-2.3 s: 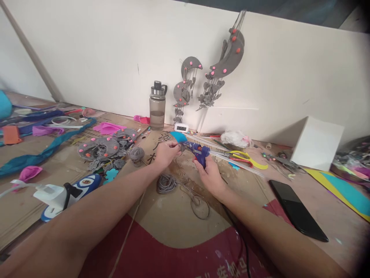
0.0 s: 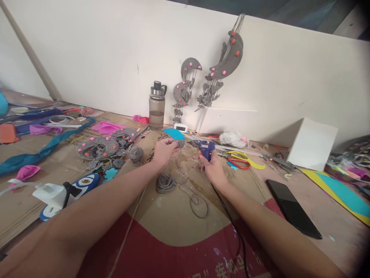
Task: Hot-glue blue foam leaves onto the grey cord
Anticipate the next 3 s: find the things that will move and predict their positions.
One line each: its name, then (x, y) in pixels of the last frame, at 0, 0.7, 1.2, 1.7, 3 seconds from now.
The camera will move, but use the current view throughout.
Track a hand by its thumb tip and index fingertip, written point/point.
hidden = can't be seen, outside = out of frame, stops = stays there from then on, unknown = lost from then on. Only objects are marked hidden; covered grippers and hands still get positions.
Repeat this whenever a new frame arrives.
blue hot glue gun: (205, 147) (196, 153) (208, 157) stops
left hand: (180, 141)/(177, 144) (183, 142)/(183, 145) (182, 140)/(182, 142) (184, 140)/(185, 143) (185, 142)/(181, 143)
right hand: (201, 155)/(202, 152) (200, 151)/(202, 152) (184, 144)/(185, 145) (192, 142)/(190, 144) (194, 142)/(192, 143)

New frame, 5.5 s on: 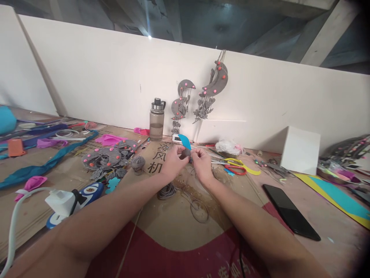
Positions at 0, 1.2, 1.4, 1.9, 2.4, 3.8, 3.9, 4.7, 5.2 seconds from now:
blue hot glue gun: hidden (207, 163) (207, 163) (200, 163) hidden (190, 152) (190, 152) (191, 153) (194, 152)
blue foam leaf with grey wrapped end: (184, 143) (190, 146) (181, 141) (178, 142) (178, 144) (179, 144) (179, 144) (178, 142) (177, 140)
left hand: (190, 156)/(185, 150) (185, 149)/(185, 150) (177, 145)/(178, 147) (175, 146)/(175, 147) (175, 147)/(175, 149) (176, 147)/(174, 150) (175, 147)/(174, 149) (174, 146)/(174, 147) (174, 145)/(174, 145)

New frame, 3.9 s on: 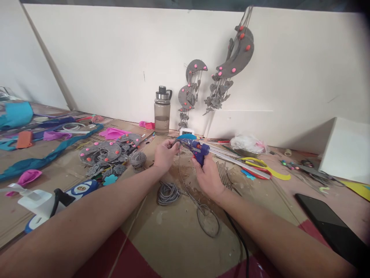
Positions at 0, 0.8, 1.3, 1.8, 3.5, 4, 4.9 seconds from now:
blue hot glue gun: (198, 149) (200, 149) (203, 148) (206, 148) (217, 161) stops
blue foam leaf with grey wrapped end: (186, 138) (184, 136) (183, 134) (183, 135) hidden hidden (199, 136)
right hand: (195, 158)/(195, 153) (197, 157)/(199, 150) (200, 157)/(202, 147) (201, 158)/(202, 154) unknown

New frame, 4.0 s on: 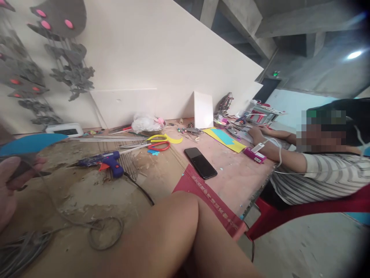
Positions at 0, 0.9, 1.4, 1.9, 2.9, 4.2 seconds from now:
blue foam leaf with grey wrapped end: hidden (54, 141) (52, 140) (54, 142) (47, 144) (66, 144)

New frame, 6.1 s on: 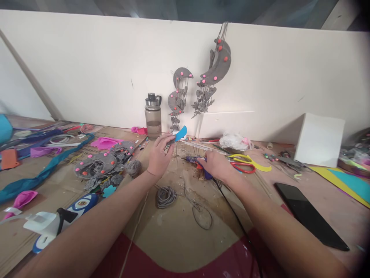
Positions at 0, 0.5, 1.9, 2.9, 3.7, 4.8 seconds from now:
blue hot glue gun: (197, 161) (198, 159) (198, 144) (194, 148) (193, 147) (202, 150)
blue foam leaf with grey wrapped end: (180, 134) (179, 135) (175, 142) (175, 137) stops
left hand: (173, 145)/(176, 138) (171, 146)/(176, 137) (169, 146)/(171, 144) (171, 148)/(172, 142) stops
right hand: (198, 158)/(203, 158) (202, 168)/(203, 162) (196, 154)/(195, 148) (192, 157)/(192, 146) (193, 159)/(193, 145) (198, 160)/(199, 158)

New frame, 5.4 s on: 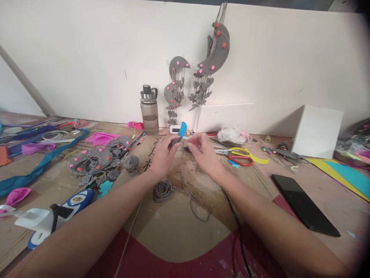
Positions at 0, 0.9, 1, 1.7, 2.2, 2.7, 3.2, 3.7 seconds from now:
blue foam leaf with grey wrapped end: (182, 131) (186, 136) (186, 136) (193, 136) (194, 137) (194, 138) (194, 138) (191, 139)
left hand: (178, 143)/(180, 138) (185, 145)/(183, 141) (185, 144)/(183, 141) (187, 143)/(185, 142) (187, 144)/(185, 143) (186, 145)/(184, 144) (186, 145)/(184, 145) (183, 142)/(177, 145)
right hand: (191, 144)/(192, 142) (188, 145)/(187, 147) stops

